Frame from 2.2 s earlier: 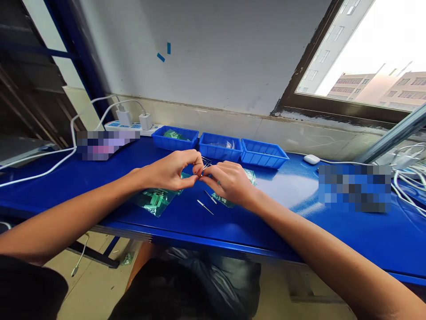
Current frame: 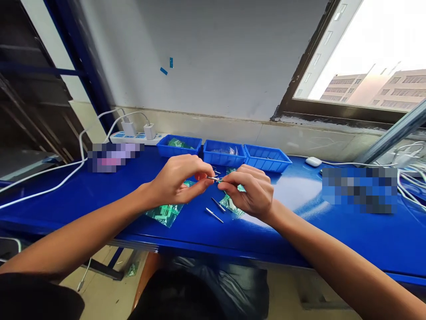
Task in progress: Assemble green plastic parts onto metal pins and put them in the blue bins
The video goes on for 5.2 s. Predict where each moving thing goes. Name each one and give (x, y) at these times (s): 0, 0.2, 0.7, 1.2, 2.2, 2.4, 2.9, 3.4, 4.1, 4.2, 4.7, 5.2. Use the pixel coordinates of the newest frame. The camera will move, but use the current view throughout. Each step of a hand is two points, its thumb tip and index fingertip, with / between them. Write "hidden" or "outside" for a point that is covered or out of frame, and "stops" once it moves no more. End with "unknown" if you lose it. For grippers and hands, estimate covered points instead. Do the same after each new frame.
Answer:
silver metal pin: (214, 179) (216, 178) (214, 172) (217, 168) (212, 175) (214, 173) (215, 172) (213, 177) stops
left hand: (212, 182)/(213, 179) (211, 180)/(212, 179) (210, 173)/(208, 175) (210, 171)/(210, 176) (208, 176)/(206, 179) (211, 177)/(208, 175) (210, 178)/(209, 180) (208, 181)/(209, 181) (210, 183)/(208, 185) stops
right hand: (220, 187)/(222, 185) (218, 185)/(220, 184) (220, 175)/(219, 178) (228, 166)/(226, 170) (218, 177)/(216, 179) (219, 174)/(218, 178) (219, 177)/(217, 176) (216, 179)/(215, 180) (219, 181)/(215, 182) (219, 180)/(217, 183) (219, 181)/(215, 181) (217, 179)/(219, 183)

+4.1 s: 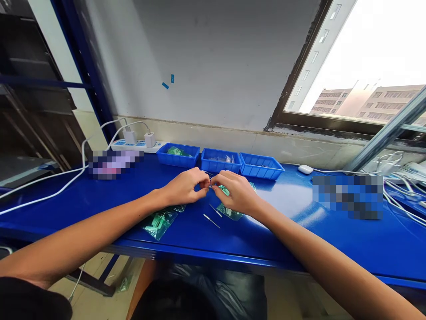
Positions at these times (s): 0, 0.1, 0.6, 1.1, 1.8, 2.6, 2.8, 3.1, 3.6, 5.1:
right hand: (216, 188)/(212, 189) (216, 187)/(213, 189) (216, 187)/(212, 188) (214, 186)/(216, 190) (215, 186)/(212, 187) (218, 183)/(217, 186) (218, 182)/(218, 186) (218, 182)/(218, 186) (216, 181)/(217, 185) (245, 163)/(243, 163)

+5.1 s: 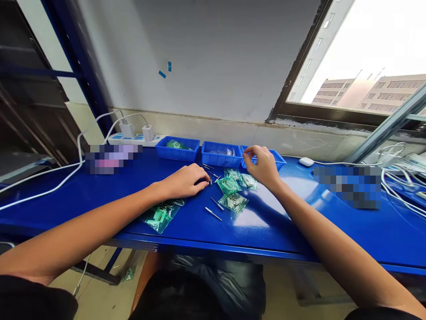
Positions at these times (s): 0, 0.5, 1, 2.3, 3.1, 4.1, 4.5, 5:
left hand: (208, 185)/(210, 184) (202, 182)/(203, 183) (201, 185)/(208, 190) (199, 185)/(204, 177) (203, 185)/(201, 188) (207, 182)/(203, 184) stops
right hand: (246, 156)/(244, 156) (218, 179)/(216, 181) (217, 180)/(215, 182) (219, 195)/(216, 197) (215, 185)/(216, 189) (217, 185)/(217, 188) stops

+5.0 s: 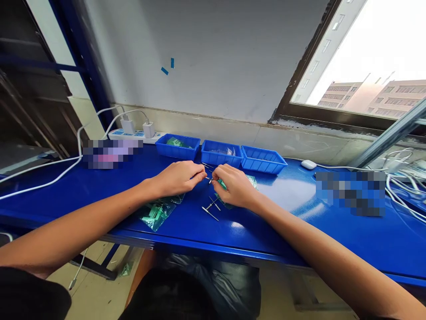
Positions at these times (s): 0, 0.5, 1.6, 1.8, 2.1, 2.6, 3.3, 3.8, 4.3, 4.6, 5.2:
silver metal pin: (208, 179) (208, 179) (210, 180) (209, 180) (208, 179) (221, 165) hidden hidden hidden hidden hidden
silver metal pin: hidden hidden hidden hidden hidden (213, 178) (213, 178) (209, 181) (204, 183) (204, 181) (209, 177)
left hand: (205, 176)/(200, 182) (205, 179)/(202, 179) (207, 179)/(205, 182) (206, 180)/(204, 183) (206, 180)/(203, 180) (206, 176)/(207, 173) (207, 192)/(214, 186) (206, 188)/(206, 188) (201, 184)/(200, 184) (198, 179)/(197, 181) (204, 178)/(203, 178)
right hand: (216, 182)/(215, 184) (215, 182)/(215, 184) (217, 181)/(216, 183) (216, 182)/(215, 184) (215, 181)/(215, 183) (230, 163)/(229, 166) (233, 163)/(230, 161) (214, 183)/(211, 181) (211, 187)/(205, 186) (211, 185)/(207, 183) (213, 179)/(212, 182)

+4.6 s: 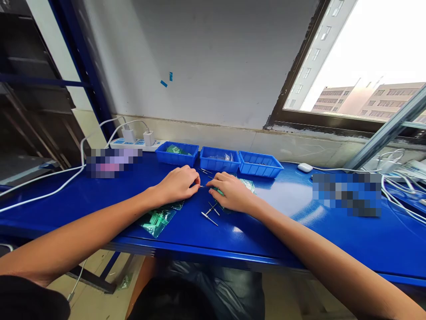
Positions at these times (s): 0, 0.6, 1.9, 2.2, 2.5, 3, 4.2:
silver metal pin: (203, 187) (208, 183) (215, 179) (215, 179) (216, 179) (215, 177) (212, 186)
left hand: (198, 185)/(197, 187) (204, 184)/(202, 184) (209, 186)/(216, 178) (209, 189)/(219, 177) (209, 188)/(220, 176) (210, 186)/(220, 174) (207, 185)/(202, 190)
right hand: (211, 191)/(206, 189) (212, 185)/(211, 188) (216, 177)/(217, 186) (217, 176)/(219, 186) (218, 174)/(221, 184) (217, 175)/(220, 185) (221, 189)/(220, 196)

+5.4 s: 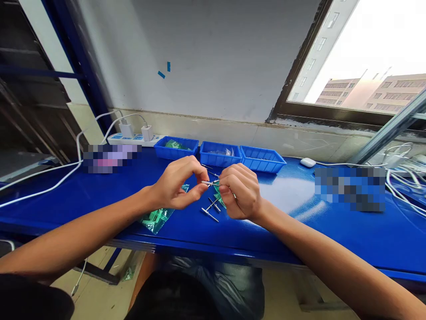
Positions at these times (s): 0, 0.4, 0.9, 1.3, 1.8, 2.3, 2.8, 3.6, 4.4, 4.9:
silver metal pin: (212, 182) (213, 182) (248, 148) hidden hidden hidden hidden hidden hidden hidden
silver metal pin: hidden hidden (217, 181) (217, 181) (208, 184) (209, 187) (208, 187) (209, 180) stops
left hand: (207, 186)/(204, 185) (207, 183)/(204, 187) (210, 190)/(213, 184) (207, 196)/(212, 190) (201, 186)/(198, 187) (208, 190)/(204, 185) (206, 190)/(204, 190) (207, 182)/(203, 188) stops
right hand: (221, 187)/(222, 195) (218, 184)/(219, 191) (251, 150)/(249, 155) (269, 147)/(270, 150) (209, 185)/(207, 184) (214, 188)/(211, 186) (212, 188)/(212, 188) (214, 180)/(212, 183) stops

